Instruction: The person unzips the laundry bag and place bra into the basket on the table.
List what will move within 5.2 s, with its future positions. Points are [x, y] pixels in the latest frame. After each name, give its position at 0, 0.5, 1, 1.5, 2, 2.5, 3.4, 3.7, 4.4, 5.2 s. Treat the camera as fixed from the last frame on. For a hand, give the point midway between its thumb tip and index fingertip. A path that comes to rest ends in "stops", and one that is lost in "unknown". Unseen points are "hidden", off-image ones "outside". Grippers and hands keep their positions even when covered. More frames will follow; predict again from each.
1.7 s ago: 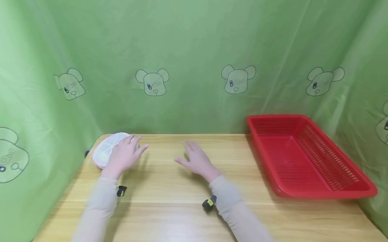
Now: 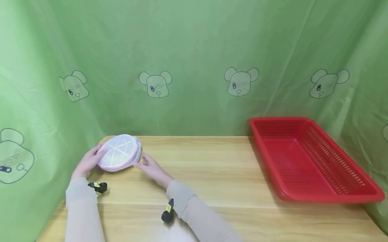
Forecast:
round white mesh laundry bag with pink trim: [119, 152] [122, 153] [127, 153] [134, 155] [142, 158] [151, 160] [171, 164] [175, 165] [185, 169] [185, 168]
left hand: [115, 146] [119, 147] [125, 147] [133, 148] [141, 150] [151, 151] [170, 154] [175, 155] [185, 157] [180, 154]
right hand: [149, 156] [148, 157] [153, 157] [160, 158] [167, 161] [175, 163] [195, 170] [200, 172] [210, 175] [219, 167]

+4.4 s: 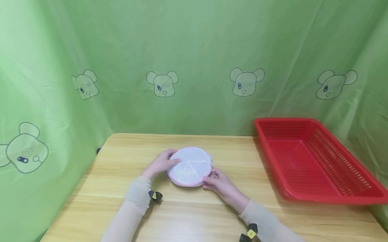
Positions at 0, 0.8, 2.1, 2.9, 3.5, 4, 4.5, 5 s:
left hand: [189, 155] [185, 152] [180, 164] [183, 152] [186, 147] [178, 151] [180, 159] [181, 163]
right hand: [214, 174] [223, 166] [220, 159] [217, 167] [214, 171] stops

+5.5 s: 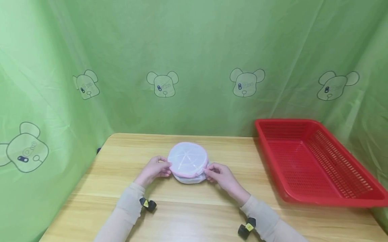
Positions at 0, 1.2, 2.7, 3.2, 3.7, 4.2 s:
right hand: [214, 171] [215, 171] [220, 166] [221, 165] stops

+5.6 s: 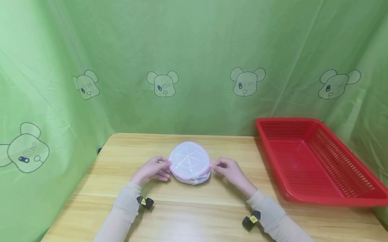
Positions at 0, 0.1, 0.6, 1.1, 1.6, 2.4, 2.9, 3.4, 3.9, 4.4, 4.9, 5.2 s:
right hand: [222, 167] [221, 167] [217, 173] [212, 176] [209, 177] [209, 178] [209, 177] [211, 177] [212, 175] [215, 172] [217, 171] [219, 169]

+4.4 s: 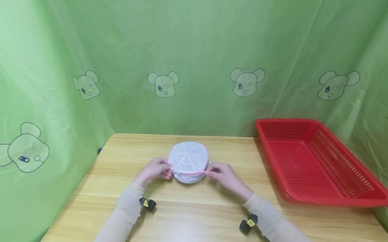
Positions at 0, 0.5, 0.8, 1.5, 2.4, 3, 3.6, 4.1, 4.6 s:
right hand: [215, 173] [217, 171] [219, 169] [221, 167] [221, 169] [219, 171] [214, 175] [211, 177] [208, 179]

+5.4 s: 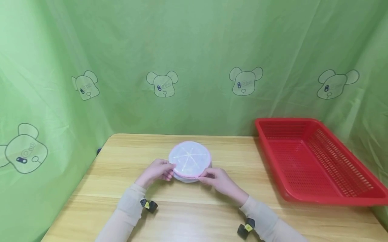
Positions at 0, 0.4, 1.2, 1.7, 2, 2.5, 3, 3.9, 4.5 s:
right hand: [209, 179] [209, 179] [214, 174] [215, 172] [217, 171] [218, 170] [217, 170] [213, 173] [208, 177]

